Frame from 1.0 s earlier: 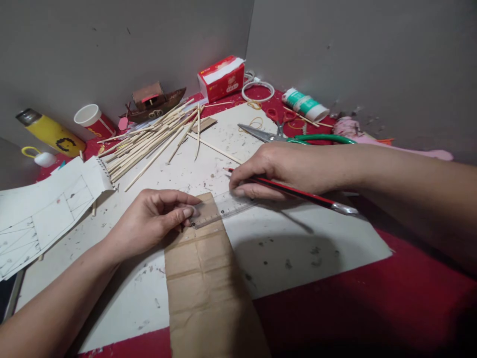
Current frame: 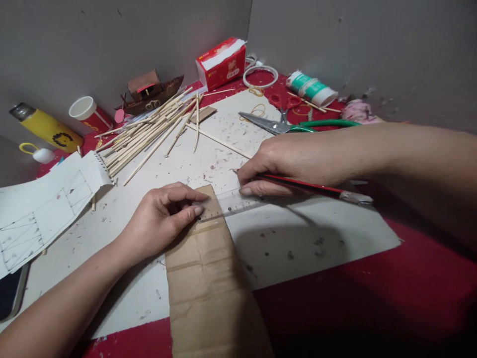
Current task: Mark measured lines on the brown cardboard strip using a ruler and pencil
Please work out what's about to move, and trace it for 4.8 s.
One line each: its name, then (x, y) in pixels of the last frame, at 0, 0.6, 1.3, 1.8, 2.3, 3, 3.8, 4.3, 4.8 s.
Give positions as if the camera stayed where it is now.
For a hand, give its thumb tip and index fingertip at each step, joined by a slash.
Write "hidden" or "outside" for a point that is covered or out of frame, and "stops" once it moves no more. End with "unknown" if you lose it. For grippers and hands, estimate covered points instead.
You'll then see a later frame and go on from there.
clear plastic ruler: (242, 201) (242, 202) (241, 203) (242, 205) (244, 203) (256, 200) (260, 199) (248, 202) (245, 204)
red and black pencil: (296, 190) (291, 199) (287, 198) (285, 202) (263, 236) (224, 301) (220, 295) (324, 233) (293, 242)
left hand: (205, 208)/(208, 202) (205, 210)/(211, 202) (202, 214)/(215, 201) (200, 215)/(213, 204) (199, 216)/(212, 206) (202, 213)/(213, 204) (203, 211)/(213, 204) (205, 212)/(214, 208) (204, 215)/(212, 211)

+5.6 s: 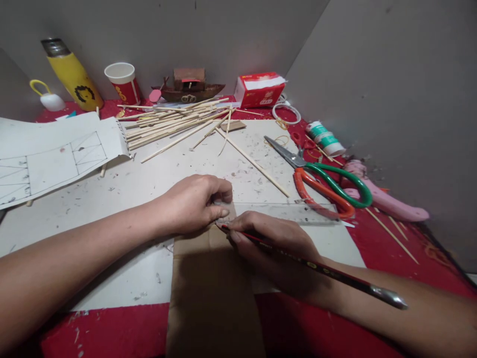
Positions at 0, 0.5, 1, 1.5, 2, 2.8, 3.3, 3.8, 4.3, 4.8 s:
clear plastic ruler: (267, 211) (266, 210) (267, 211) (266, 211) (267, 212) (268, 182) (264, 187) (258, 191) stops
red and black pencil: (307, 264) (308, 262) (311, 260) (309, 258) (331, 276) (281, 298) (332, 254) (311, 246) (306, 244) (301, 243)
left hand: (222, 211)/(229, 209) (223, 212)/(229, 210) (222, 211)/(229, 209) (222, 212)/(229, 210) (222, 211)/(230, 209) (225, 189)/(219, 191) (224, 192)/(221, 196) (223, 198)/(223, 201) (218, 202)/(223, 201) (216, 202)/(222, 201)
right hand: (236, 233)/(234, 244) (236, 233)/(234, 243) (236, 233)/(235, 244) (237, 230)/(235, 242) (241, 243)/(234, 246) (263, 305)/(233, 286) (244, 235)/(223, 225) (235, 229)/(233, 236) stops

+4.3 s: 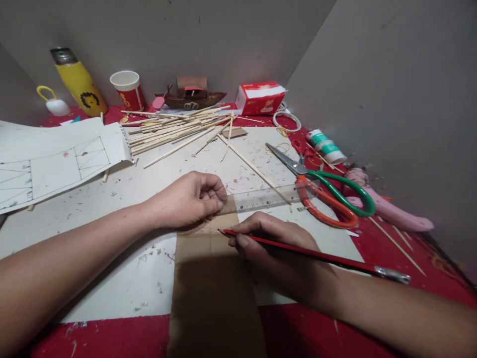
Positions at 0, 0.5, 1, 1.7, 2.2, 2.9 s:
red and black pencil: (312, 255) (306, 253) (305, 253) (297, 269) (268, 266) (274, 265)
right hand: (238, 235)/(234, 242) (239, 234)/(234, 244) (239, 237)/(233, 243) (239, 236)/(221, 233) (238, 242)/(225, 240) (236, 242)/(220, 235)

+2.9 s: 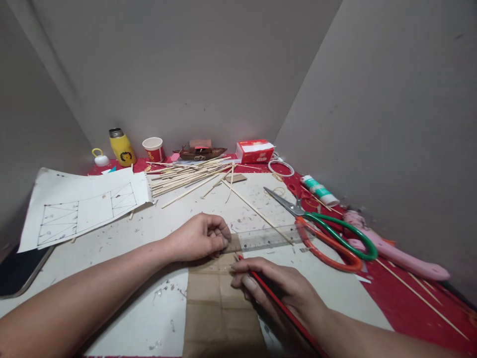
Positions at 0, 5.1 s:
red and black pencil: (282, 306) (248, 309)
right hand: (244, 280)/(230, 273) outside

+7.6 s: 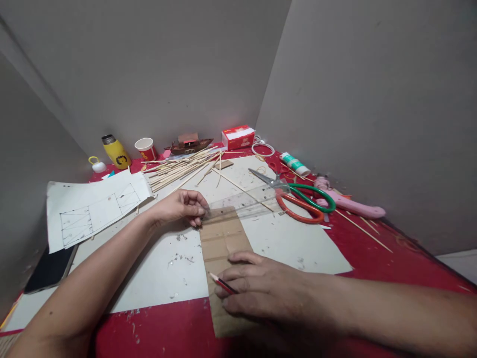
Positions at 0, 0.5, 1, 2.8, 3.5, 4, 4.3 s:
clear plastic ruler: (240, 203) (247, 213) (247, 219) stops
red and black pencil: (237, 295) (239, 316) (232, 311) hidden hidden (319, 211) (320, 180)
cardboard boat model with printed characters: hidden hidden hidden (81, 161) (132, 160) (183, 159) (238, 170)
left hand: (211, 213)/(207, 211) (214, 219)/(210, 216) (214, 224)/(211, 220) (134, 155)/(122, 146) unknown
right hand: (250, 321)/(226, 315) (243, 330)/(237, 337) (244, 333)/(231, 330) unknown

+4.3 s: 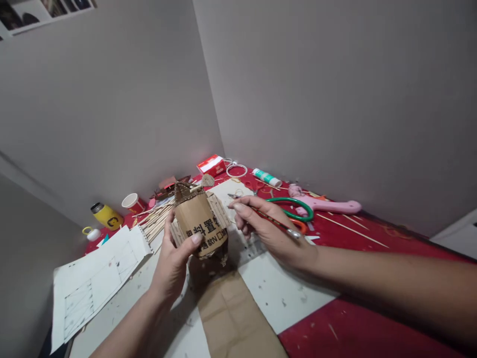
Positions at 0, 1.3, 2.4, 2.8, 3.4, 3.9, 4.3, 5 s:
red and black pencil: (265, 216) (263, 223) (238, 246) (230, 264) stops
cardboard boat model with printed characters: (198, 223) (210, 229) (178, 215) (177, 216) (176, 223) (172, 222) (170, 219) (181, 225)
large scissors with green and orange handles: (279, 209) (279, 209) (279, 209) (279, 209) (269, 201) (265, 222) (250, 242) (260, 245)
left hand: (200, 234)/(175, 208) (205, 237)/(202, 216) (169, 221)/(172, 214) (169, 221)/(172, 213) (171, 227)/(175, 208) (171, 226)/(171, 205) (171, 225)/(169, 203) (185, 231)/(177, 208)
right hand: (233, 203)/(231, 213) (229, 212)/(231, 224) (233, 242)/(221, 241) (268, 213)/(255, 203) (277, 214)/(282, 208) (251, 237)/(267, 234) (243, 256)/(244, 255) (250, 255)/(250, 258)

